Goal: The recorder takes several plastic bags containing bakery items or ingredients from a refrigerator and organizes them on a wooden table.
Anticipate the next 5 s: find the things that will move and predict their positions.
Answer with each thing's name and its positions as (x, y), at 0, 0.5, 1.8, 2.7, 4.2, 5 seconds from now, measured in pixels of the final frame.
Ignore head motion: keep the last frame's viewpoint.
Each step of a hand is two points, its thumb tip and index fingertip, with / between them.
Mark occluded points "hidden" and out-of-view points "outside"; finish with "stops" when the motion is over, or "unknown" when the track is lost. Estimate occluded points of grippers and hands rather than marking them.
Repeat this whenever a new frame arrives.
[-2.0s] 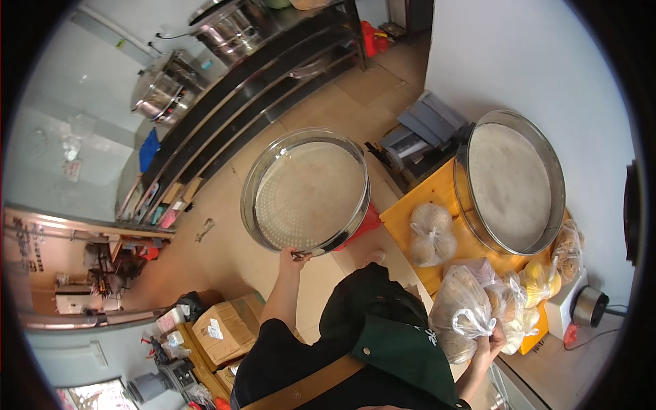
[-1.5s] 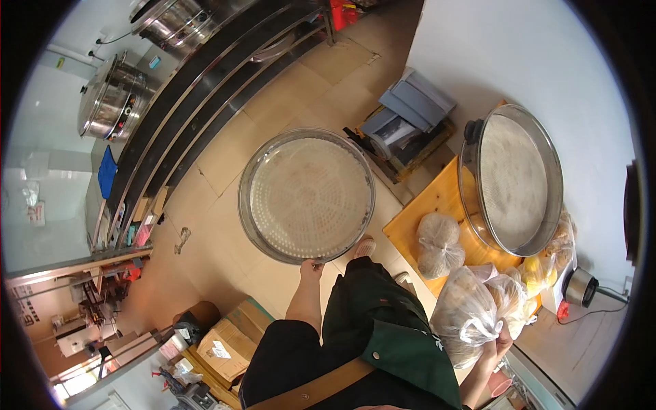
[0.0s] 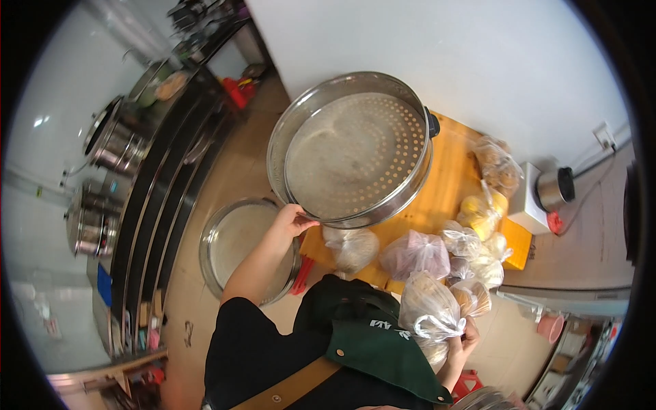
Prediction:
steel steamer tray with black handle and liner: (351, 150) (229, 241) (236, 253) stops
clear bag of pale speckled buns: (429, 315) (387, 299) (382, 294) (404, 212) (407, 175) (407, 175)
clear bag of golden brown buns: (470, 297) (437, 259) (426, 261) (445, 188) (432, 202) (440, 203)
left hand: (306, 210)/(312, 209) (239, 302)/(241, 297) (266, 304)/(265, 299) (267, 317)/(272, 323) (300, 372)/(303, 371) (346, 249)/(343, 243)
right hand: (452, 329)/(456, 333) (420, 304)/(428, 306) (417, 300)/(423, 302) (436, 207)/(435, 209) (434, 182)/(449, 179) (349, 251)/(350, 245)

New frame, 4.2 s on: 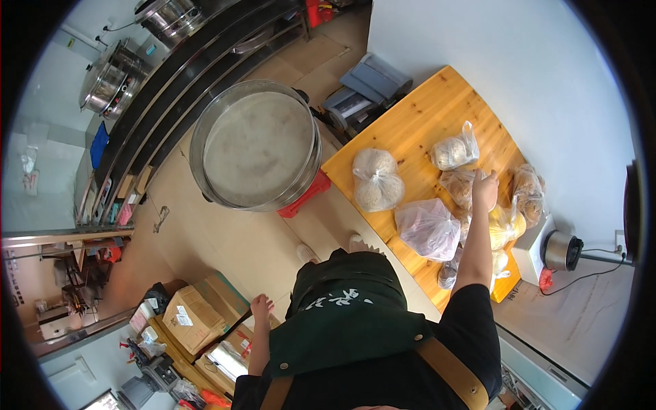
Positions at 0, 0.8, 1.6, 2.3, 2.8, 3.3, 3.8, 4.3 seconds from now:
clear bag of round beige buns: (377, 179) (376, 173) (383, 169) (381, 171) (391, 175) (400, 171) (391, 175) (405, 176)
left hand: (263, 293)/(266, 294) (373, 184)/(372, 178) (374, 169)/(383, 165) (383, 169)/(385, 168) (384, 166)/(385, 164) (379, 152)/(378, 153) (359, 169)/(355, 158) (371, 141)/(368, 135)
right hand: (478, 170)/(490, 176) (377, 187)/(380, 182) (399, 179)/(399, 180) (377, 188)/(383, 180) (417, 197)/(416, 192) (415, 195)/(422, 197) (421, 197)/(416, 194) (457, 229)/(458, 228)

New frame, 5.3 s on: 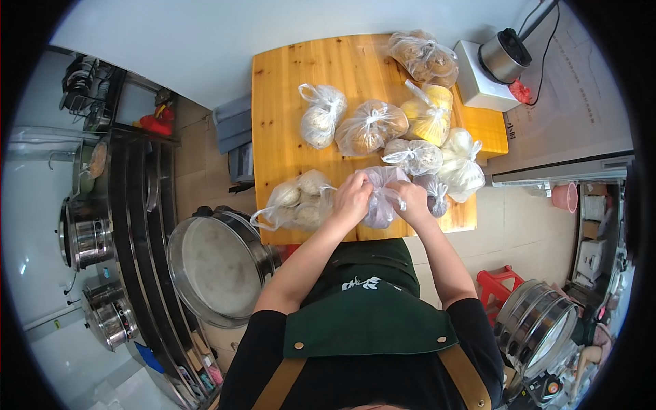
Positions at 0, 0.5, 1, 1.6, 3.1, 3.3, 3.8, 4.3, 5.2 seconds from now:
clear bag of cream white buns: (460, 164) (460, 164) (460, 164) (460, 164) (458, 122) (342, 111) (259, 165) (262, 165) (270, 158)
left hand: (369, 193)/(371, 189) (353, 187)/(355, 183) (373, 192)/(364, 177) (324, 166)/(323, 169) (312, 220)/(312, 215) (303, 227)/(302, 223) (259, 215)/(250, 206) (262, 166)/(251, 160) (257, 160)/(253, 161)
right hand: (392, 195)/(389, 190) (403, 208)/(402, 188) (414, 188)/(413, 189) (439, 180)/(427, 185) (478, 126)/(477, 121) (378, 99)/(373, 91) (268, 161)/(266, 156) (278, 167)/(273, 163) (297, 145)/(295, 144)

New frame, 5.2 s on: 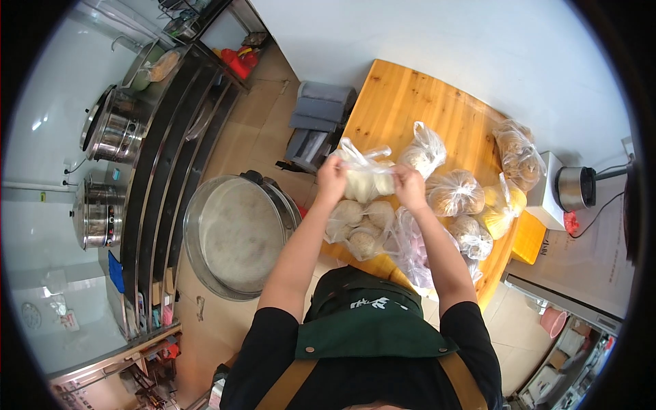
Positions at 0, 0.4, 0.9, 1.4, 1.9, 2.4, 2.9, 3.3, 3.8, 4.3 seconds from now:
clear bag of pale speckled buns: (422, 154) (422, 154) (422, 154) (422, 154) (422, 154) (422, 154) (422, 154) (422, 154) (420, 152) (439, 156)
left hand: (346, 166)/(342, 165) (345, 162)/(343, 163) (316, 166)/(319, 169) (313, 163)/(316, 166) (316, 165)/(320, 167) (318, 196)/(322, 194) (302, 170)/(311, 175) (315, 174)/(321, 179) (418, 169)/(417, 161) (431, 172)/(432, 166)
right hand: (392, 177)/(391, 175) (378, 179)/(387, 163) (397, 172)/(407, 163) (428, 176)/(422, 169) (376, 196)/(393, 182) (418, 174)/(408, 172) (418, 181)/(422, 179) (430, 167)/(435, 169) (437, 152)/(440, 152) (446, 158)/(448, 159)

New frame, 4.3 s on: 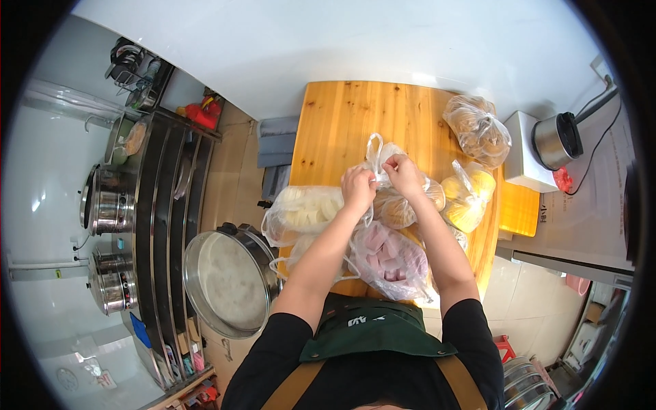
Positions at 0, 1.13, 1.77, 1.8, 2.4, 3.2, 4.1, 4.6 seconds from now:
left hand: (376, 186)/(374, 179) (373, 182)/(375, 171) (362, 177)/(362, 172) (360, 177)/(361, 172) (344, 161)/(350, 164) (322, 167)/(326, 164) (346, 183)/(334, 170) (407, 207)/(407, 200)
right hand: (385, 167)/(389, 167) (389, 173)/(386, 167) (400, 169)/(407, 165) (401, 167)/(408, 166) (413, 166)/(417, 159) (428, 157)/(426, 156) (434, 179)/(436, 179) (414, 203)/(415, 203)

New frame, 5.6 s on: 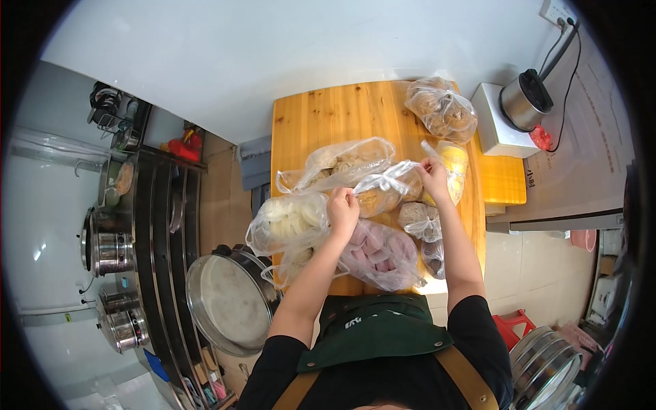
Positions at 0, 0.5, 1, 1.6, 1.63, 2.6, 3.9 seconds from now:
left hand: (352, 195)/(353, 192) (361, 190)/(361, 185) (353, 199)/(343, 207) (330, 192)/(326, 195) (329, 193)/(326, 197) (361, 226)/(358, 219) (437, 181)/(429, 169)
right hand: (419, 172)/(419, 164) (411, 165)/(419, 164) (408, 180)/(415, 172) (422, 176)/(422, 177) (423, 176)/(422, 177) (447, 176)/(450, 173) (454, 171)/(451, 162)

